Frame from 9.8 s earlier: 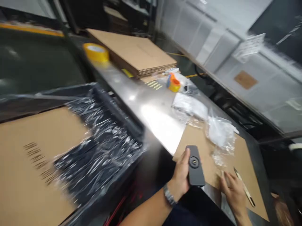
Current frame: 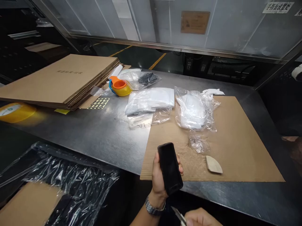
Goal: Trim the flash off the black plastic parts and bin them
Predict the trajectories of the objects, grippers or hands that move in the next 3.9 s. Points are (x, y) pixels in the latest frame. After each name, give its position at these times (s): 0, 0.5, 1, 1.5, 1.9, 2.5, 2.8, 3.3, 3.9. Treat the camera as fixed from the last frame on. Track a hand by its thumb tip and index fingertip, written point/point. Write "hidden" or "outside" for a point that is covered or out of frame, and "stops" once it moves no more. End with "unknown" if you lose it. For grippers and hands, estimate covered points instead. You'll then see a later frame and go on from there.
black plastic shell: (170, 168) (172, 170) (185, 183) (188, 191) (190, 201) (189, 201) (185, 191) (183, 187) (177, 176)
cream-handled trimming knife: hidden (232, 157) (238, 171) stops
left hand: (160, 151)/(176, 150) (164, 154)/(176, 150) (180, 161)/(190, 173) (185, 165)/(198, 175) (186, 170)/(204, 204) (187, 173)/(203, 209) (179, 166)/(194, 182) (175, 164)/(191, 173) (172, 158)/(187, 170)

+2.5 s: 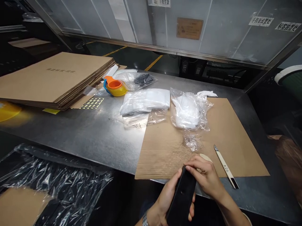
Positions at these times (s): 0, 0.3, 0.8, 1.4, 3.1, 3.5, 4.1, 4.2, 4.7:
black plastic shell: (182, 196) (179, 187) (177, 184) (171, 174) hidden (181, 150) hidden hidden hidden
left hand: (181, 170)/(196, 203) (173, 164)/(188, 178) (170, 162)/(185, 171) (167, 156)/(181, 167) unknown
right hand: (187, 166)/(184, 169) (187, 180)/(187, 159) (180, 180)/(182, 160) (190, 184)/(187, 166) (188, 118)/(189, 115) (191, 120)/(191, 117) (193, 119)/(195, 120) (196, 118)/(197, 122) (197, 128)/(195, 132)

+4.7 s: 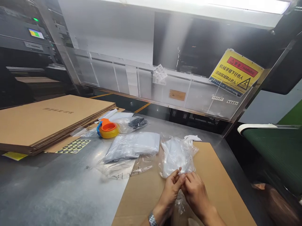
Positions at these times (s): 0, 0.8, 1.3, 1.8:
small clear plastic bag: (181, 174) (174, 201) outside outside
left hand: (183, 174)/(182, 168) (162, 189)/(166, 184) (176, 221)/(176, 222) outside/(177, 216)
right hand: (183, 180)/(181, 185) (186, 201)/(185, 210) (191, 210)/(189, 189) outside

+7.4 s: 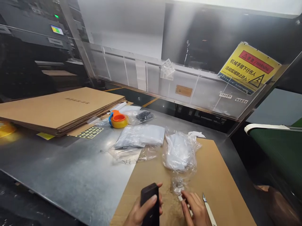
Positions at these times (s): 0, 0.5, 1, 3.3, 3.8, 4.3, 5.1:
black plastic shell: (188, 181) (169, 176) (163, 172) (144, 193) stops
cream-handled trimming knife: (209, 211) (209, 211) (209, 211) hidden (208, 195) (182, 170) (194, 167)

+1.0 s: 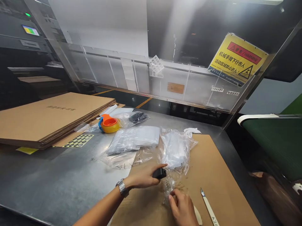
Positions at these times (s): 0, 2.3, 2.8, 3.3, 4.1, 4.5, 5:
black plastic shell: (159, 173) (141, 196) stops
cream-handled trimming knife: (209, 208) hidden (203, 191) (176, 170) (189, 164) (204, 174) (207, 178)
left hand: (156, 182)/(167, 166) (165, 174)/(162, 167) (168, 171)/(167, 172) unknown

